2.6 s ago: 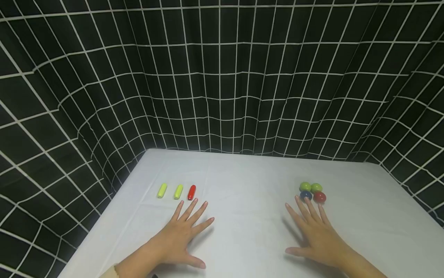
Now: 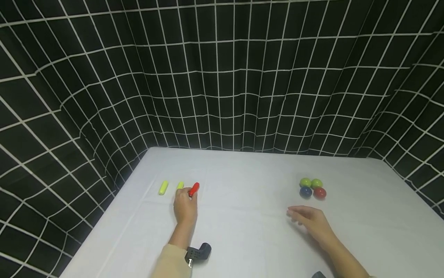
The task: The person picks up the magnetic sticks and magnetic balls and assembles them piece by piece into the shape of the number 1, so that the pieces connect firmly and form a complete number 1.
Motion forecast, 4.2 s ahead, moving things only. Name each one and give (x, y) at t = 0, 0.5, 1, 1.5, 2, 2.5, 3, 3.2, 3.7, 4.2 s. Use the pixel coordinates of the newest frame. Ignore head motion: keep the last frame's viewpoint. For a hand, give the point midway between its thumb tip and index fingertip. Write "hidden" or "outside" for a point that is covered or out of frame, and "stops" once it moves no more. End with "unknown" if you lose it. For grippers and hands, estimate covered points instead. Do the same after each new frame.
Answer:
red magnetic stick: (194, 189) (204, 186) (215, 184) (227, 186) (245, 194) (248, 198) (252, 201) stops
left hand: (198, 192) (208, 189) (220, 189) (232, 191) (251, 199) (254, 203) (256, 206) stops
right hand: (293, 210) (294, 210) (296, 208) (305, 205) (314, 202) (311, 199) (312, 198) (312, 196) (308, 192) (307, 190)

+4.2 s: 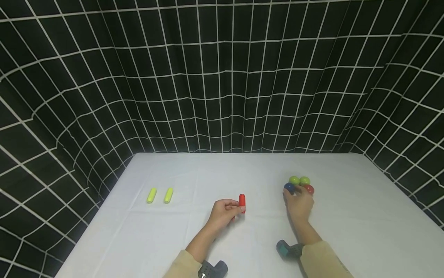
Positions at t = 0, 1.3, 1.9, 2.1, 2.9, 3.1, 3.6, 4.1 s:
blue magnetic ball: (289, 188) (265, 188) (251, 187) (248, 187) (244, 190) stops
right hand: (296, 188) (271, 188) (257, 187) (253, 188) (250, 191) (250, 191) (249, 191) (257, 189)

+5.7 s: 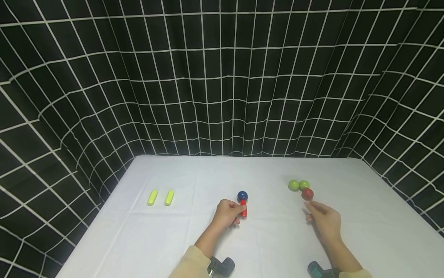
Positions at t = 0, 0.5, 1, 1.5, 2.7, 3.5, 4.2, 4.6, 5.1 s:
red magnetic ball: (307, 194) (307, 194) (307, 194) (307, 194) (299, 202) (280, 210) (264, 215) (261, 216) (253, 220)
right hand: (313, 202) (322, 199) (317, 195) (314, 194) (305, 202) (284, 211) (268, 216) (265, 218) (257, 221)

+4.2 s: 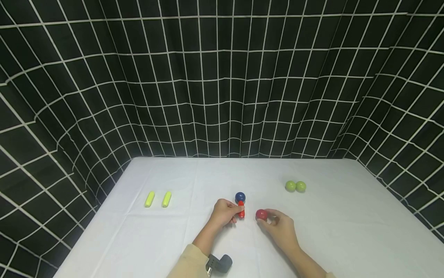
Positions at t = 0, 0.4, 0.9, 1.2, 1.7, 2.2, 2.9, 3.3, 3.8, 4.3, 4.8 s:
red magnetic ball: (262, 215) (258, 217) (251, 221) (247, 223) stops
left hand: (246, 210) (246, 210) (246, 210) (246, 210) (247, 210) (247, 210) (217, 205) (198, 209) (178, 211) (169, 209) (170, 204)
right hand: (265, 216) (262, 218) (254, 222) (250, 223) stops

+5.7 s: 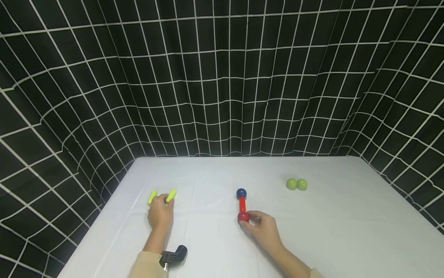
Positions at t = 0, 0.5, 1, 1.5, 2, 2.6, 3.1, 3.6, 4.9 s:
red magnetic stick: (243, 205) (240, 204) (239, 199) (237, 195) stops
blue magnetic ball: (241, 194) (238, 193) (237, 189) (236, 185) stops
red magnetic ball: (243, 218) (242, 216) (240, 211) (238, 207) stops
yellow magnetic stick: (171, 195) (173, 197) (188, 196) (204, 199) (214, 204) (225, 214) (230, 216) (233, 216) (237, 217)
left hand: (174, 197) (176, 199) (191, 199) (207, 201) (219, 208) (230, 217) (235, 218) (238, 218) (242, 219)
right hand: (247, 218) (245, 216) (243, 211) (242, 205) (242, 203) stops

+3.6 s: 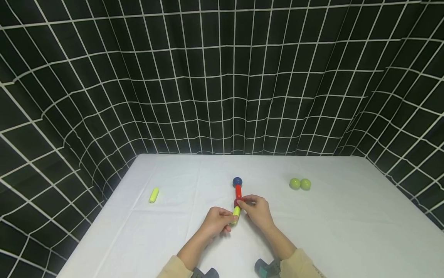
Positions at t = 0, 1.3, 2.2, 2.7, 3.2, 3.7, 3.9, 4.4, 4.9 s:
right hand: (244, 201) (243, 201) (248, 200) (271, 199) (301, 196) (314, 193) (316, 191) (315, 186) (312, 183)

